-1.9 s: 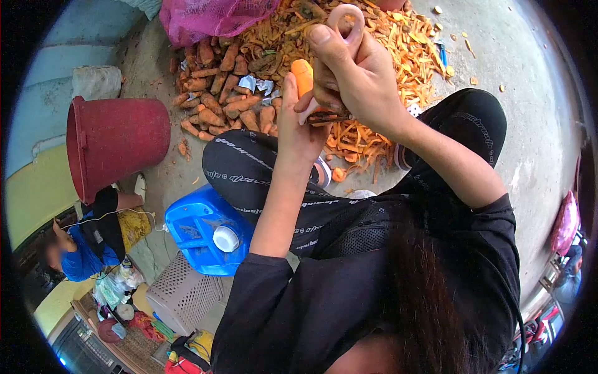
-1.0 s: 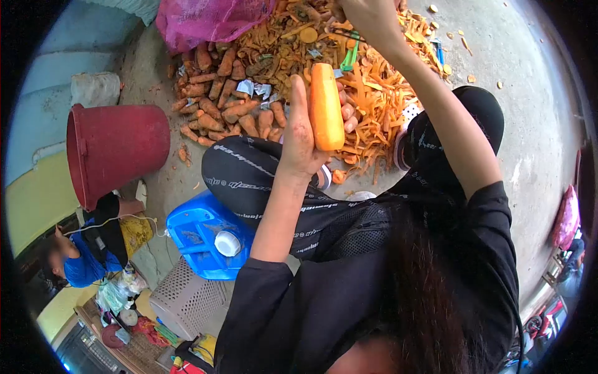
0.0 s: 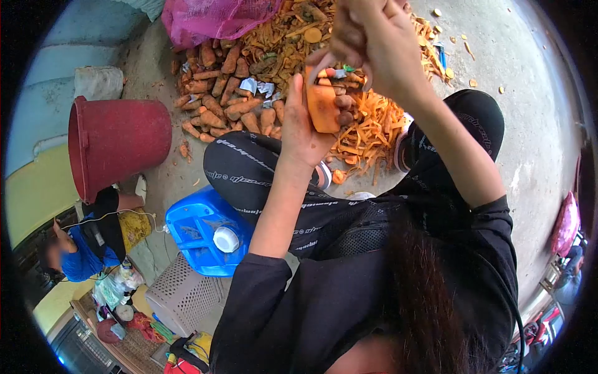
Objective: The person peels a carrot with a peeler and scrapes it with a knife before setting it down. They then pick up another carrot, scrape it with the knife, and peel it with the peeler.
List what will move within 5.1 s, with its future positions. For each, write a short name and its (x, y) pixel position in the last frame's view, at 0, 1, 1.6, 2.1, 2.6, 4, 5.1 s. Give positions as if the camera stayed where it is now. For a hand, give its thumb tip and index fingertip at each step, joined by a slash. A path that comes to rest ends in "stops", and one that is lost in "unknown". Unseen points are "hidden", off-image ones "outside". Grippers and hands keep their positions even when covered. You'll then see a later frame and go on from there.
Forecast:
peeled bright orange carrot: (322, 100) (318, 97) (333, 100) (320, 98) (294, 104) (296, 90) hidden
pink Y-shaped peeler: (340, 56) (332, 68) (344, 37) (361, 31) (314, 80) (312, 72) outside
left hand: (301, 75)/(336, 73) (290, 82)/(326, 75) (311, 77)/(347, 73) (316, 78)/(324, 76) (231, 88)/(264, 78) (265, 73)/(292, 68) (230, 50)/(237, 50)
right hand: outside/(348, 6) (314, 31)/(311, 50) outside (331, 16)/(344, 21) (308, 132)/(314, 82) (304, 112)/(318, 83) unknown

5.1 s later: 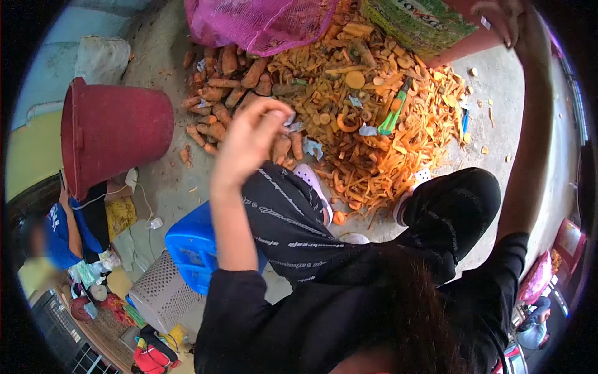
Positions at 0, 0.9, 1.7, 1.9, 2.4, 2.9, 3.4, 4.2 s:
pink Y-shaped peeler: (500, 21) (383, 77) stops
green-handled knife: (396, 106) (396, 102) (417, 78) (436, 78) (452, 153) (470, 223) (462, 204) (389, 175)
long unpeeled carrot: hidden (281, 87) (263, 119) (259, 119) (330, 126) (388, 161) (397, 160) (363, 138)
left hand: (282, 114)/(289, 114) (292, 98)/(277, 86) (250, 116)/(275, 111) (241, 105)/(269, 107) (326, 130)/(333, 109) (371, 179)/(369, 133) (393, 183)/(381, 163) (360, 154)/(343, 143)

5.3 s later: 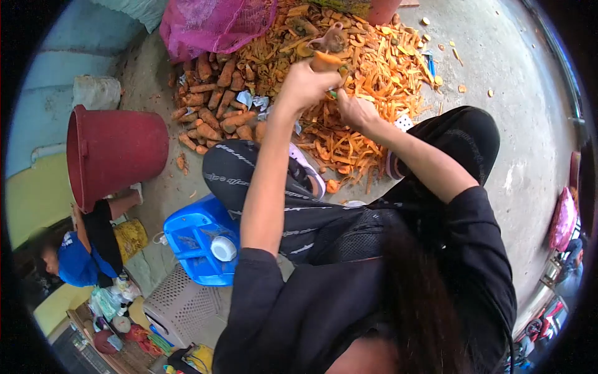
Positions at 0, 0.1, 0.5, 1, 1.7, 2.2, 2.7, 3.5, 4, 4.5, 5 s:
green-handled knife: (334, 93) (334, 79) (323, 61) (333, 44) (319, 78) (325, 54) (315, 76) (329, 76) (335, 29) (311, 77) (333, 48)
long unpeeled carrot: (324, 65) (297, 67) (297, 68) (292, 66) (299, 73) (303, 69) (288, 74) (298, 74) (301, 65) (286, 73) (308, 75)
left hand: (337, 79)/(333, 79) (317, 66)/(306, 61) (325, 67)/(308, 62) (300, 75)/(284, 78) (301, 83)/(288, 85) (327, 64)/(312, 68) (297, 81)/(284, 85) (308, 78)/(296, 77) (309, 68)/(299, 58) (294, 77)/(284, 76) (311, 83)/(308, 70)
right hand: (342, 102)/(343, 95) (345, 87)/(348, 83) (326, 75)/(338, 72) (331, 54)/(341, 51) (328, 88)/(334, 85) (327, 61)/(337, 60) (319, 87)/(332, 83) (334, 85)/(342, 83) (330, 41)/(345, 43) (316, 87)/(329, 83) (314, 60)/(332, 57)

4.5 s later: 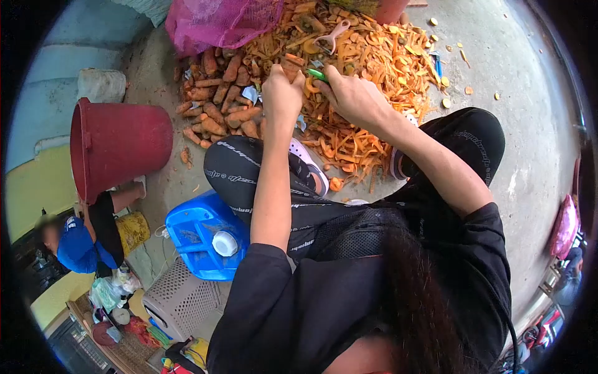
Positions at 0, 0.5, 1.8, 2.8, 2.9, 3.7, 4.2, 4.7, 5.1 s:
green-handled knife: (317, 74) (340, 45) (329, 22) (333, 29) (345, 30) (323, 47) (312, 47) (318, 40) (319, 37)
long unpeeled carrot: (292, 69) (313, 72) (220, 93) (225, 62) (220, 64) hidden hidden hidden hidden
left hand: (299, 74)/(289, 72) (316, 80)/(314, 67) (226, 100)/(219, 98) (237, 60)/(219, 55) (234, 63)/(216, 60) (234, 115)/(230, 117) (258, 129)/(243, 131) (224, 114)/(225, 125) (219, 119)/(208, 128)
right hand: (321, 84)/(335, 81) (320, 57)/(339, 54) (327, 21)/(334, 27) (329, 31)/(337, 39) (339, 37)/(346, 41) (317, 54)/(329, 54) (307, 55)/(320, 51) (313, 47)/(324, 45) (312, 44)/(327, 43)

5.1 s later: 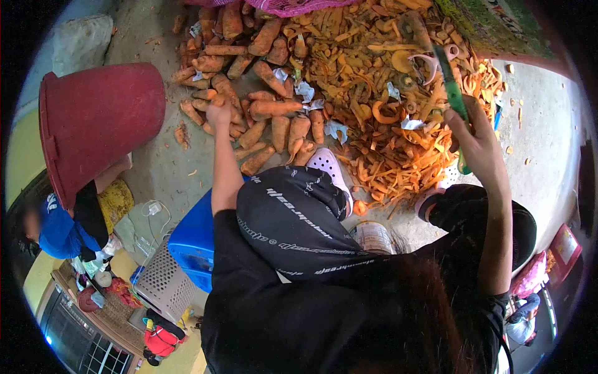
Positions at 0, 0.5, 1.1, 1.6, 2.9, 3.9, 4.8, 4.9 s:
green-handled knife: (454, 97) (526, 224) (526, 334) (514, 305) (506, 185) (526, 313) (523, 309) (520, 312)
thick tapered unpeeled carrot: (219, 102) (279, 94) (506, 228) (493, 248) (487, 220) (512, 279) (506, 265) (505, 262)
left hand: (234, 102)/(216, 110) (239, 48)/(292, 49) (544, 184)/(519, 153) (506, 204)/(498, 179) (498, 168)/(500, 155) (502, 250)/(524, 230) (495, 238)/(513, 224) (491, 237)/(508, 223)
right hand: (448, 112)/(452, 105) (504, 174)/(488, 161) (490, 302)/(513, 246) (469, 257)/(503, 220) (483, 151)/(487, 143) (484, 280)/(515, 232) (478, 274)/(514, 235) (476, 277)/(507, 245)

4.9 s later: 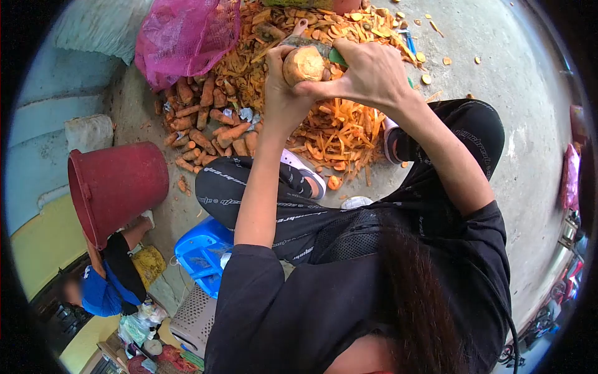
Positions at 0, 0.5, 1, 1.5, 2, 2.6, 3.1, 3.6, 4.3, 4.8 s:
pink Y-shaped peeler: (298, 31) (298, 31) (298, 31) (298, 31) (298, 31) (282, 42) (280, 30) outside (293, 42) (269, 67)
green-handled knife: (335, 56) (328, 69) (313, 80) (325, 38) (325, 51) (313, 57) (313, 57) (313, 57) hidden hidden
thick tapered unpeeled carrot: (304, 67) (302, 66) (292, 75) (275, 65) (257, 70) (245, 60) (242, 68) (240, 82) (296, 80) (301, 89)
left hand: (326, 79)/(298, 54) (321, 74)/(296, 48) (311, 79)/(303, 75) (302, 67)/(275, 57) (268, 60)/(262, 59) (212, 53)/(247, 45) (207, 73)/(236, 52) (220, 71)/(247, 56) (272, 63)/(292, 61) (275, 64)/(296, 57)
right hand: (303, 101)/(352, 70) (298, 93)/(344, 85) (288, 96)/(329, 87) (307, 31)/(323, 45) (320, 57)/(333, 53) (297, 43)/(287, 34) (295, 36)/(301, 33) (352, 0)/outside outside (277, 13)/(290, 14)

